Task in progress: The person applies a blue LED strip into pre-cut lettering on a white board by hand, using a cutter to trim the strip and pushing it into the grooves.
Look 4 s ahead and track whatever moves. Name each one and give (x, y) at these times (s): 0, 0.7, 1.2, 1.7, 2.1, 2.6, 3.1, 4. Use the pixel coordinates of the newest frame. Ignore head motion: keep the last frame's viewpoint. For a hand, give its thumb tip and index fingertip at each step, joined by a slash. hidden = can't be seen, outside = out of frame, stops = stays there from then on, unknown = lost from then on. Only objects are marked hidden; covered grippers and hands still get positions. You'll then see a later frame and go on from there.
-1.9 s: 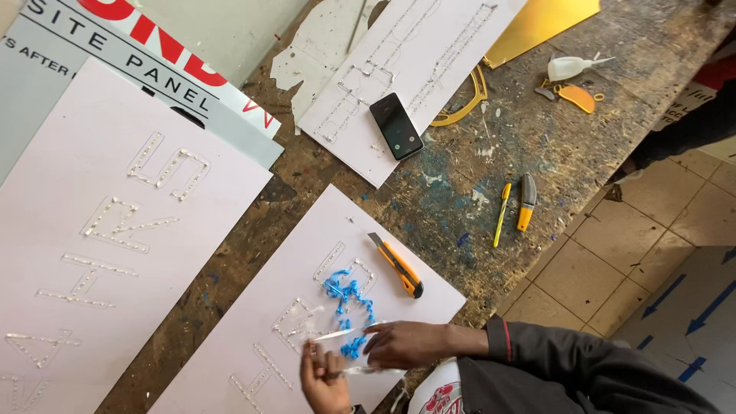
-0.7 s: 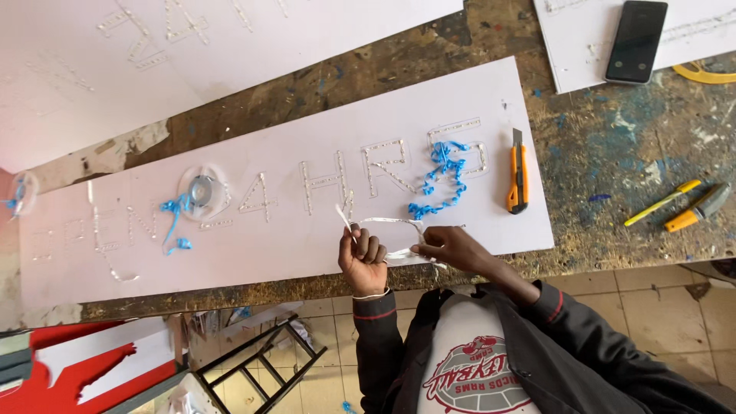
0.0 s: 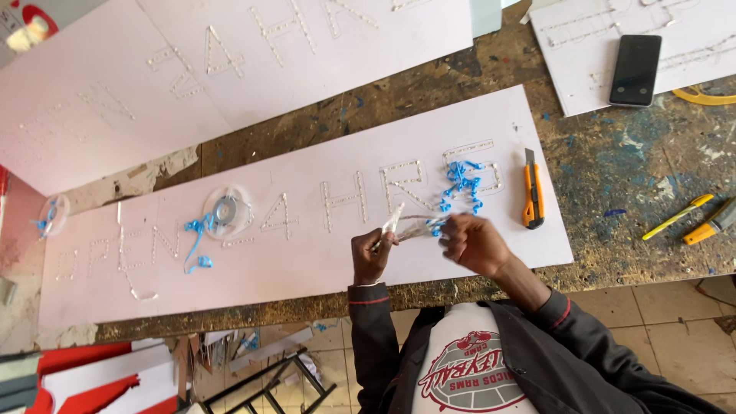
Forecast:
bunch of white LED strip pieces: (398, 228) (391, 207) (289, 224) (369, 201) (375, 202) (409, 211) (371, 210) (371, 211)
left hand: (393, 233)/(395, 247) (380, 213)/(391, 187) (263, 229)/(263, 232) (311, 212)/(346, 168) (347, 200)/(352, 181) (381, 205)/(410, 207) (342, 203)/(347, 184) (373, 208)/(359, 207)
right hand: (452, 217)/(462, 227) (474, 157)/(472, 147) (443, 225)/(443, 222) (399, 225)/(396, 189) (400, 207)/(404, 222) (402, 197)/(400, 209) (401, 217)/(400, 234) (407, 214)/(408, 205)

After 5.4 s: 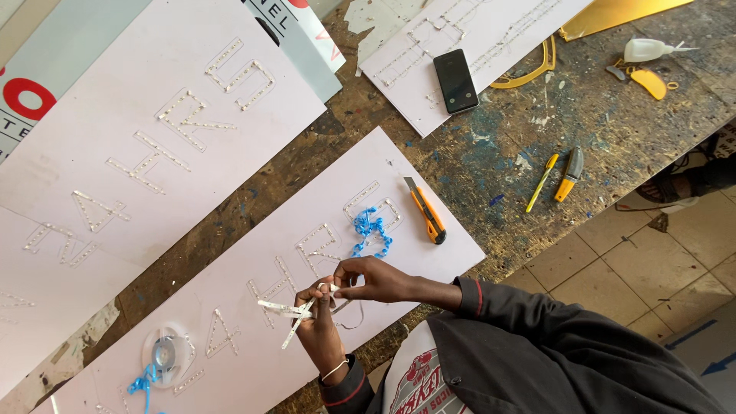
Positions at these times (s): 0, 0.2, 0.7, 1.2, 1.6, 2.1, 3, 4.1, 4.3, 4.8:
bunch of white LED strip pieces: (311, 306) (320, 300) (332, 310) (339, 328) (344, 323) (336, 323) (337, 328) (268, 364) (311, 334) (323, 333)
left hand: (323, 288)/(322, 300) (321, 285)/(329, 283) (318, 303)/(332, 299) (315, 318)/(335, 300) (308, 327)/(338, 317) (323, 320)/(332, 303) (304, 314)/(313, 309) (262, 346)/(280, 343) (297, 328)/(325, 344) (281, 332)/(293, 304)
right hand: (335, 296)/(337, 289) (344, 280)/(343, 280) (356, 304)/(352, 299) (356, 305)/(355, 305) (354, 288)/(357, 288) (351, 301)/(356, 297) (374, 304)/(383, 296) (378, 245)/(370, 259) (318, 303)/(313, 310) (334, 303)/(344, 318)

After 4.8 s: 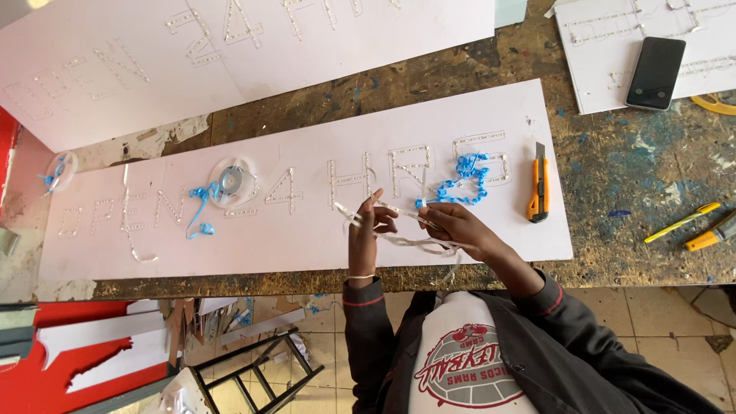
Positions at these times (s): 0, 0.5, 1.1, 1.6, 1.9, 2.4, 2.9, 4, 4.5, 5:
bunch of white LED strip pieces: (397, 228) (389, 232) (372, 201) (389, 207) (387, 208) (351, 224) (351, 218) (393, 230) (378, 237) (434, 244)
left hand: (367, 203)/(380, 190) (355, 211)/(372, 208) (347, 183)/(364, 185) (382, 194)/(398, 202) (381, 195)/(390, 201) (323, 195)/(325, 191) (314, 202)/(314, 196) (399, 208)/(411, 204) (368, 211)/(367, 233) (412, 223)/(418, 228)
right hand: (422, 208)/(422, 226) (426, 205)/(422, 227) (421, 229)/(432, 229) (437, 193)/(449, 195) (444, 189)/(452, 202) (462, 189)/(465, 204) (400, 242)/(407, 248) (474, 180)/(456, 182) (575, 156)/(568, 140) (666, 91)/(658, 84)

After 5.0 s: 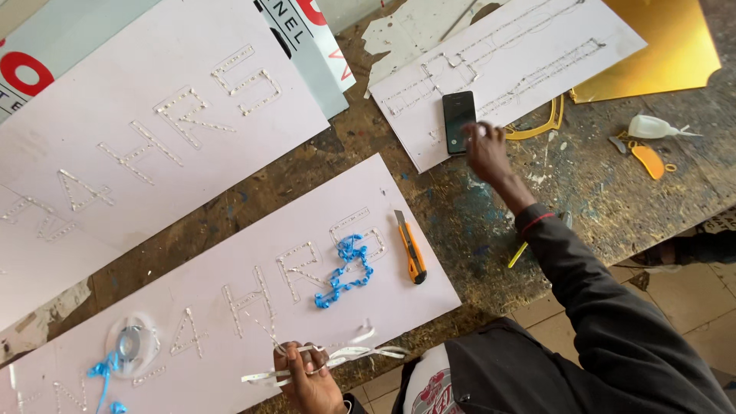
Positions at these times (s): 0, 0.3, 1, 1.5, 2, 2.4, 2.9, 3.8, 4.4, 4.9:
bunch of white LED strip pieces: (320, 360) (320, 342) (337, 346) (344, 346) (352, 341) (354, 337) (367, 300) (387, 288) (403, 278) (358, 281)
left hand: (291, 350)/(300, 351) (291, 334)/(300, 332) (314, 334)/(319, 336) (333, 325)/(339, 332) (344, 320)/(348, 326) (342, 312)/(348, 320) (379, 281)/(382, 287) (391, 280)/(402, 272) (415, 284)/(418, 287) (364, 272)/(349, 268)
right hand: (468, 138)/(461, 132) (497, 113)/(496, 98) (480, 124)/(472, 113) (476, 123)/(474, 112) (440, 164)/(433, 147) (449, 149)/(455, 128) (388, 253)/(374, 268) (384, 242)/(359, 262) (392, 228)/(383, 250) (375, 245)/(385, 268)

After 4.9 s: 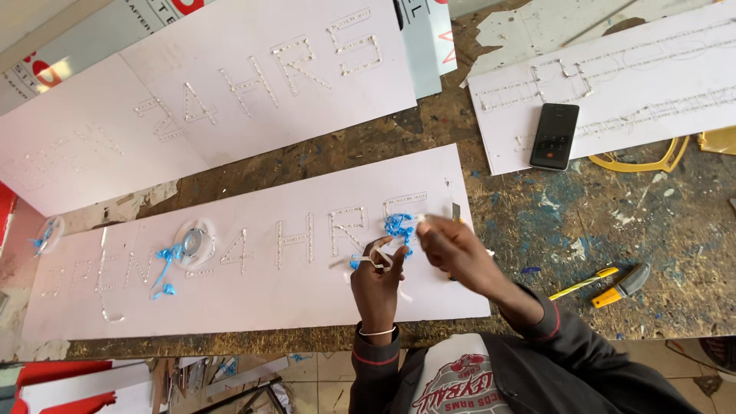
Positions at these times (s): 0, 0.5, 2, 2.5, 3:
bunch of white LED strip pieces: (397, 253) (395, 253) (371, 253) (392, 259) (379, 271)
left hand: (404, 248)/(392, 241) (437, 281)/(399, 226) (312, 258)/(314, 253) (396, 266)/(368, 239) (372, 277)/(372, 265)
right hand: (424, 224)/(426, 249) (417, 231)/(421, 247) (414, 265)/(401, 255) (416, 256)/(407, 256) (402, 244)/(416, 277)

